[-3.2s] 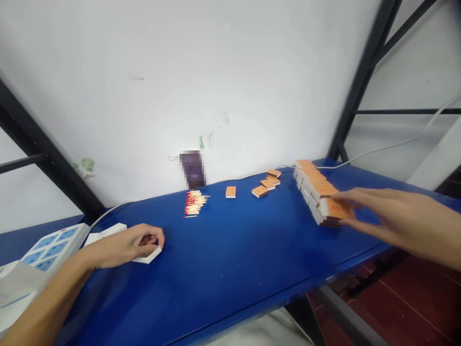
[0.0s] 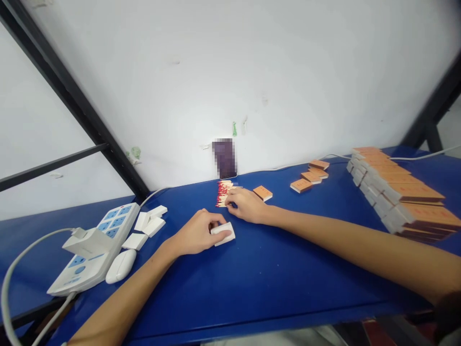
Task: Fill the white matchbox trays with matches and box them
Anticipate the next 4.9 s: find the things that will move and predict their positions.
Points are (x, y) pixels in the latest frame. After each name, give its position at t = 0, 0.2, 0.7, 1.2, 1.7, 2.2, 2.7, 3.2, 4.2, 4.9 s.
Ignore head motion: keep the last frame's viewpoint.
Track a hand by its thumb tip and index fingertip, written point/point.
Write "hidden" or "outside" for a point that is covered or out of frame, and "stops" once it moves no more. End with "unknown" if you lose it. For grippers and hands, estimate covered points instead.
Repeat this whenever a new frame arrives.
left hand: (232, 232)/(225, 234) (235, 231)/(231, 228) (215, 212)/(216, 207) (217, 215)/(220, 205) (216, 216)/(219, 206) (216, 215)/(220, 207) (210, 219)/(215, 215) (211, 218)/(216, 216) (216, 217)/(217, 220) (214, 217)/(218, 215)
right hand: (229, 205)/(228, 209) (230, 205)/(227, 209) (230, 206)/(226, 208) (227, 208)/(225, 207) (228, 209)/(229, 209) (228, 213)/(229, 214) (230, 217)/(230, 217) (230, 217)/(233, 219) (231, 218)/(231, 217) (229, 214)/(230, 214)

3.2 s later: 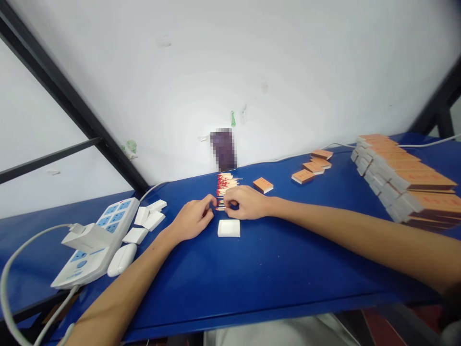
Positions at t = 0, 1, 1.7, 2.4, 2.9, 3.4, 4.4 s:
right hand: (229, 210)/(232, 211) (231, 211)/(231, 209) (229, 206)/(229, 206) (229, 207)/(229, 208) (227, 205)/(226, 204) (228, 205)/(226, 207) (228, 203)/(228, 207)

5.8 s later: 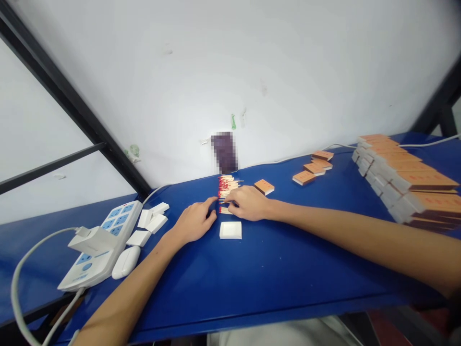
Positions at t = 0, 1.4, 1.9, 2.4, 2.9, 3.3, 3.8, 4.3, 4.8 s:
left hand: (216, 211)/(219, 199) (214, 208)/(220, 196) (214, 207)/(220, 198) (217, 213)/(221, 205) (223, 213)/(221, 208) (224, 211)/(221, 209) (224, 212)/(219, 212) (225, 211)/(220, 211) (225, 211)/(224, 209)
right hand: (231, 205)/(226, 206) (230, 203)/(227, 199) (229, 204)/(225, 198) (229, 206)/(225, 204) (229, 212)/(232, 212) stops

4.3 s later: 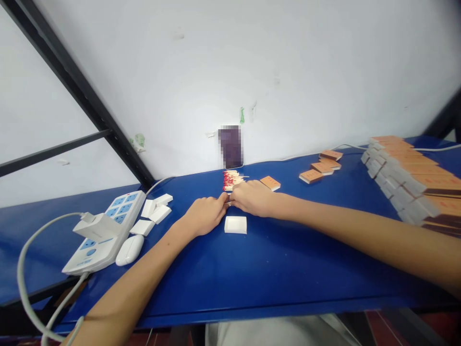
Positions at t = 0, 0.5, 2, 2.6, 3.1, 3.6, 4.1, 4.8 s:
white matchbox tray: (236, 224) (236, 224) (236, 224) (237, 214) (237, 214) stops
small bunch of red-tipped matches: (229, 203) (230, 203) (232, 213) (235, 213) stops
left hand: (229, 206)/(224, 205) (230, 205)/(228, 204) (232, 217)/(226, 221) (231, 223)/(234, 218) (234, 219)/(237, 214) stops
right hand: (233, 201)/(240, 204) (235, 201)/(239, 205) (236, 217)/(247, 221) (238, 216)/(243, 213) (245, 213)/(246, 221) (247, 208)/(255, 214) (247, 209)/(247, 219) (247, 207)/(256, 210)

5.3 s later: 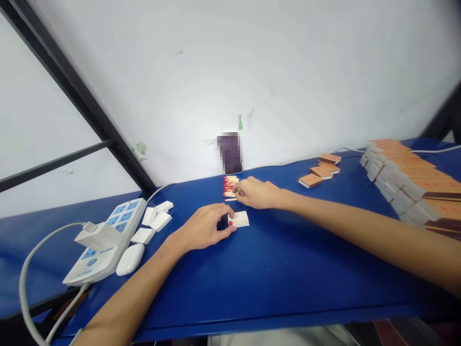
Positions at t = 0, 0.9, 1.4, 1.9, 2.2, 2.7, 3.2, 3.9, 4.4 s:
left hand: (235, 228)/(234, 221) (221, 207)/(224, 197) (221, 205)/(224, 192) (222, 205)/(226, 194) stops
right hand: (239, 195)/(238, 199) (235, 198)/(229, 192) (235, 198)/(230, 191) (237, 197)/(229, 191) (241, 192)/(238, 183) (240, 193)/(237, 185) (239, 194)/(236, 191) stops

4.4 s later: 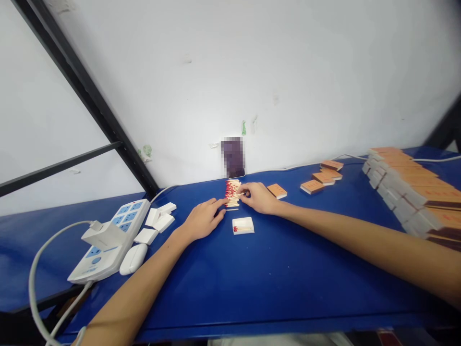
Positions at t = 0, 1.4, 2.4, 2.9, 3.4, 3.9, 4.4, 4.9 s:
left hand: (225, 210)/(229, 201) (226, 210)/(229, 204) (225, 211)/(221, 211) (226, 211)/(222, 209) (226, 211)/(224, 203) (226, 211)/(226, 208) (220, 210)/(221, 212) (224, 211)/(222, 214)
right hand: (242, 197)/(237, 196) (238, 203)/(234, 205) (243, 197)/(241, 199) (244, 199)/(241, 203) (241, 204)/(239, 205) (238, 207)/(239, 208) (243, 205)/(241, 205) (243, 209)/(242, 207)

